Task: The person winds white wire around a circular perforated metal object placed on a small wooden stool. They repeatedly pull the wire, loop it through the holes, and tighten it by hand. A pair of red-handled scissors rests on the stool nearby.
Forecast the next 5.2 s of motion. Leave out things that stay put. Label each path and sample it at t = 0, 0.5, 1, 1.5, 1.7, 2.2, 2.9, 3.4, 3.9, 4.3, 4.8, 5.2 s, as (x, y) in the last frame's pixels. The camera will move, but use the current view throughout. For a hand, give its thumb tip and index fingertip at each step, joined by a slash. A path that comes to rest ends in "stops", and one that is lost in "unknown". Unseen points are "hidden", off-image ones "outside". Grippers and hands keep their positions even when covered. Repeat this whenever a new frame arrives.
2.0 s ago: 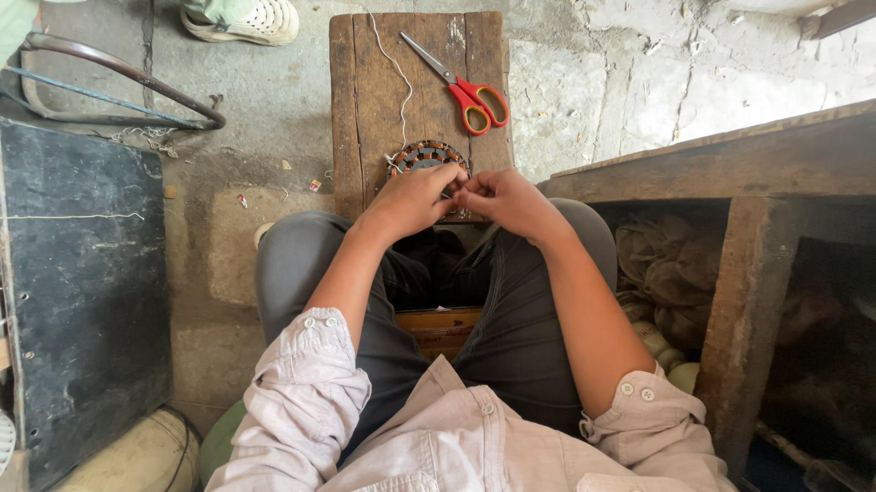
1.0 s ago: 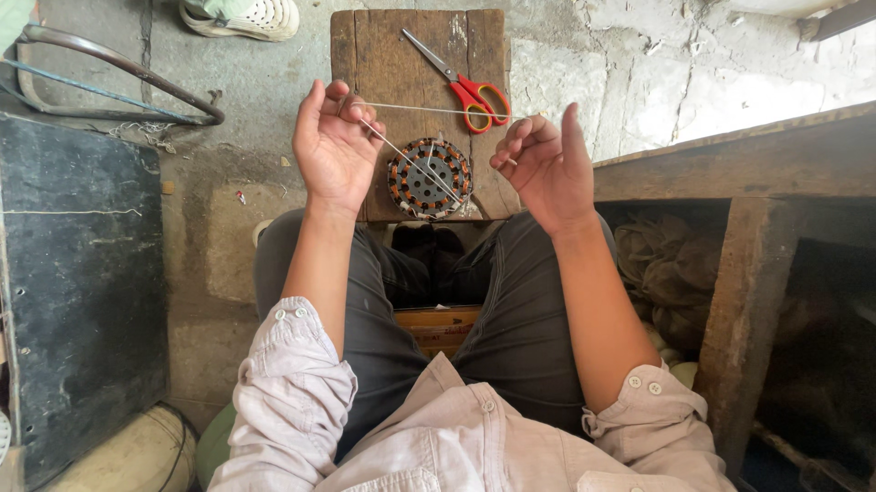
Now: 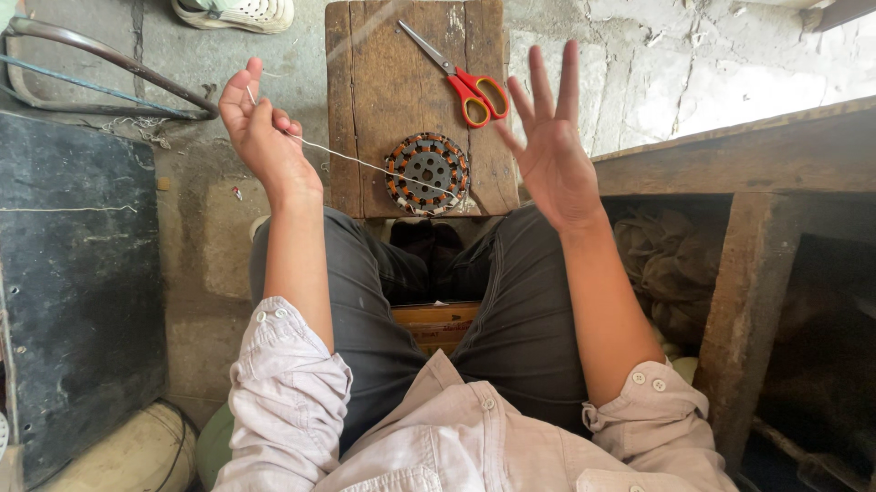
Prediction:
white wire: (298, 139) (334, 169) (397, 174) (351, 165) (354, 166) (353, 168) (353, 169) (355, 167) (351, 165) (351, 164) (412, 135) (412, 129)
left hand: (267, 103)/(245, 74) (316, 97)/(278, 92) (389, 131)/(328, 85) (449, 199)/(454, 174) (454, 205)/(456, 196) (455, 209)/(455, 195) (458, 200)/(456, 195) (464, 185)/(458, 180) (455, 183)/(458, 176) (453, 199)/(452, 181) (466, 168)/(463, 164) (397, 93)/(407, 97)
right hand: (522, 130)/(533, 111) (465, 202)/(474, 197) (465, 206)/(470, 202) (473, 167)/(479, 166) (496, 166)/(500, 167) (475, 195)/(480, 183) (474, 204)/(482, 191) (474, 208)/(478, 192) (471, 208)/(470, 192) (460, 192)/(464, 193) (502, 139)/(479, 161) (475, 164)/(468, 204)

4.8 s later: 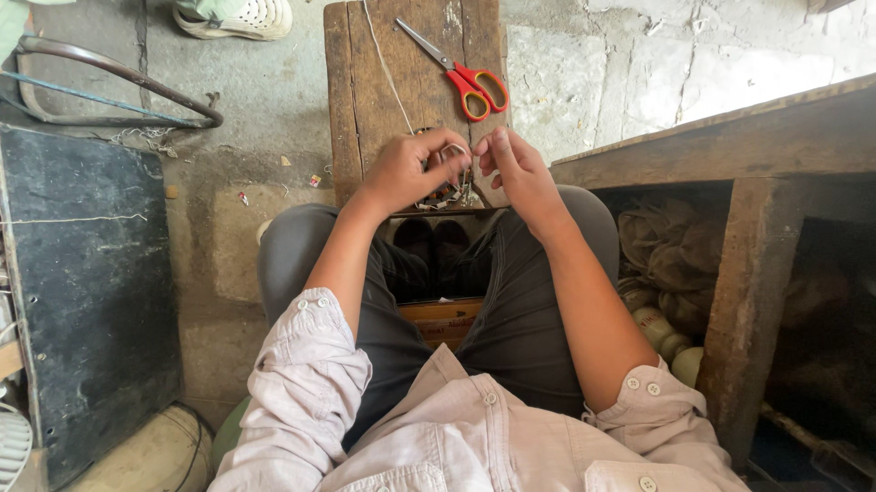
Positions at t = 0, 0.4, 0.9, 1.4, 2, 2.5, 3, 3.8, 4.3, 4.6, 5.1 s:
white wire: (411, 131) (410, 125) (329, 120) (342, 141) (400, 166) (358, 152) stops
left hand: (465, 162)/(462, 159) (394, 90)/(404, 94) (279, 74)/(274, 46) (316, 80)/(281, 54) (380, 109)/(352, 88) (461, 201)/(465, 181) (457, 166)/(448, 155) (458, 191)/(455, 164) (460, 181)/(456, 173) (461, 176)/(456, 170) (464, 194)/(463, 173)
right hand: (499, 131)/(478, 155) (474, 157)/(469, 198) (544, 128)/(540, 165) (468, 182)/(470, 177) (466, 194)/(471, 191) (485, 151)/(492, 149) (467, 189)/(473, 177) (469, 193)/(475, 177) (469, 179)/(481, 167) (465, 201)/(478, 197) (477, 173)/(483, 169)

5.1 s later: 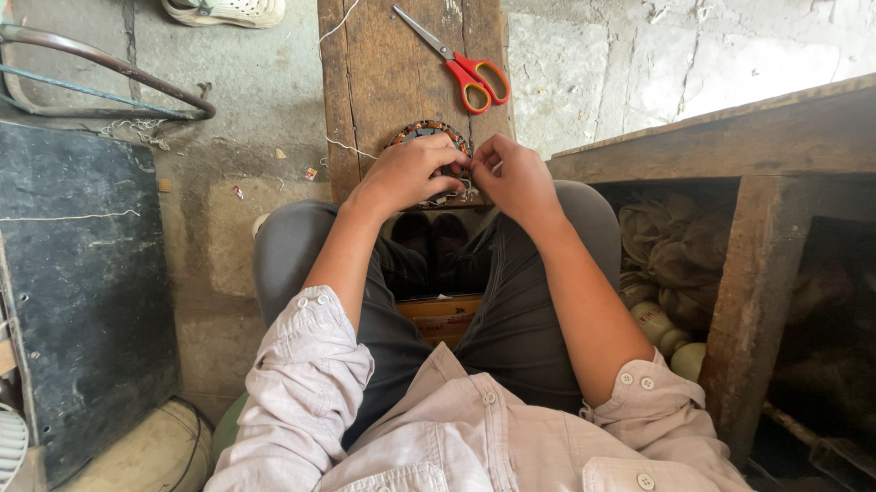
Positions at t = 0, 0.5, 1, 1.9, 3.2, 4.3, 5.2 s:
white wire: (352, 149) (352, 148) (357, 145) (373, 134) (438, 148) (359, 97) (332, 117)
left hand: (462, 189)/(461, 167) (459, 173)/(453, 164) (462, 178)/(451, 151) (461, 153)/(452, 143) (451, 119)/(457, 115) (339, 76)/(321, 41) (283, 74)/(257, 54)
right hand: (475, 167)/(481, 163) (466, 187)/(480, 169) (459, 169)/(463, 153) (461, 173)/(465, 165) (471, 148)/(475, 144) (554, 99)/(542, 132) (469, 163)/(465, 144)

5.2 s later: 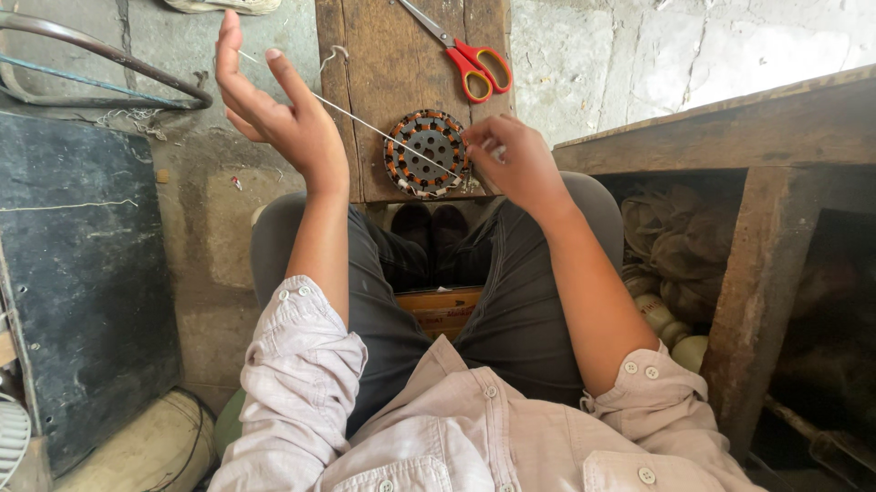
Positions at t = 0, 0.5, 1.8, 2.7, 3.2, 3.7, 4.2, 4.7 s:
white wire: (328, 104) (374, 137) (366, 121) (365, 121) (394, 137) (402, 141) (406, 149) (453, 159)
left hand: (277, 58)/(249, 36) (353, 85)/(335, 74) (457, 193)/(464, 169) (275, 68)/(232, 41) (415, 112)/(412, 88) (398, 141)/(410, 129) (407, 161)/(410, 140) (463, 152)/(455, 135)
right hand: (470, 152)/(466, 132) (468, 184)/(472, 180) (483, 139)/(491, 136) (457, 180)/(465, 175) (452, 175)/(462, 171) (453, 169)/(459, 168) (457, 141)/(453, 144) (552, 107)/(508, 61)

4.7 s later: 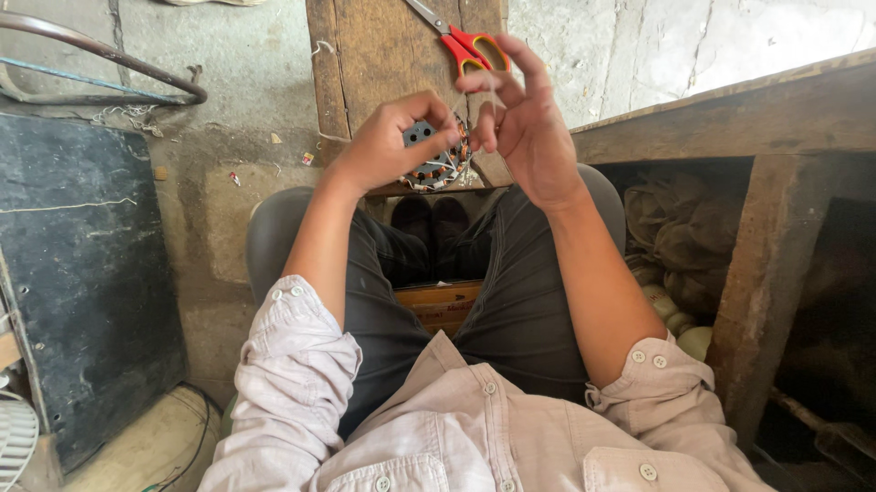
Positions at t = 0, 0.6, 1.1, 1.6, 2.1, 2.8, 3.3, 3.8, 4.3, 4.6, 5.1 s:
white wire: (449, 150) (280, 109) (347, 148) (350, 149) (328, 113) (330, 84) (335, 83) (329, 92) stops
left hand: (459, 143)/(451, 126) (133, 69)/(97, 42) (336, 102)/(275, 76) (342, 81)/(269, 42) (447, 148)/(447, 107) (450, 166)/(449, 159) (460, 136)/(454, 129) (423, 98)/(435, 112) (436, 138)/(448, 157) (449, 143)/(449, 153) (451, 140)/(443, 141)
right hand: (550, 94)/(503, 47) (660, 70)/(647, 20) (462, 168)/(468, 162) (462, 179)/(468, 173) (483, 113)/(491, 112) (466, 120)/(474, 117) (464, 130)/(466, 126) (457, 159)/(463, 147) (453, 145)/(465, 144) (444, 144)/(459, 143) (458, 142)/(468, 146)

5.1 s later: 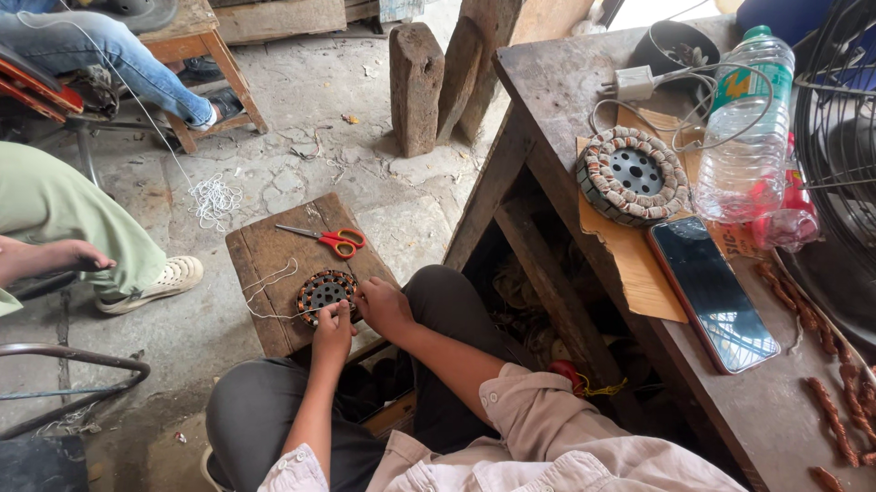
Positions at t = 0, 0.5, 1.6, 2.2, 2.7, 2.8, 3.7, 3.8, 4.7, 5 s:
white wire: (255, 298) (296, 298) (225, 326) (291, 334) (325, 315) (327, 315) (286, 340) (286, 340) (311, 309) (299, 294)
left hand: (346, 296)/(345, 304) (335, 293)/(355, 303) (139, 350)/(145, 327) (260, 301)/(265, 296) (312, 301)/(311, 299) (317, 303)/(316, 301) (359, 312)/(353, 299) (360, 311)/(354, 305) (252, 287)/(291, 312) (243, 293)/(282, 270)
right hand: (353, 297)/(361, 298) (342, 286)/(353, 298) (395, 256)/(408, 229) (360, 308)/(364, 304) (358, 305)/(363, 302) (353, 305)/(356, 302) (364, 282)/(368, 279) (363, 284)/(367, 280) (339, 304)/(342, 307) (350, 288)/(355, 305)

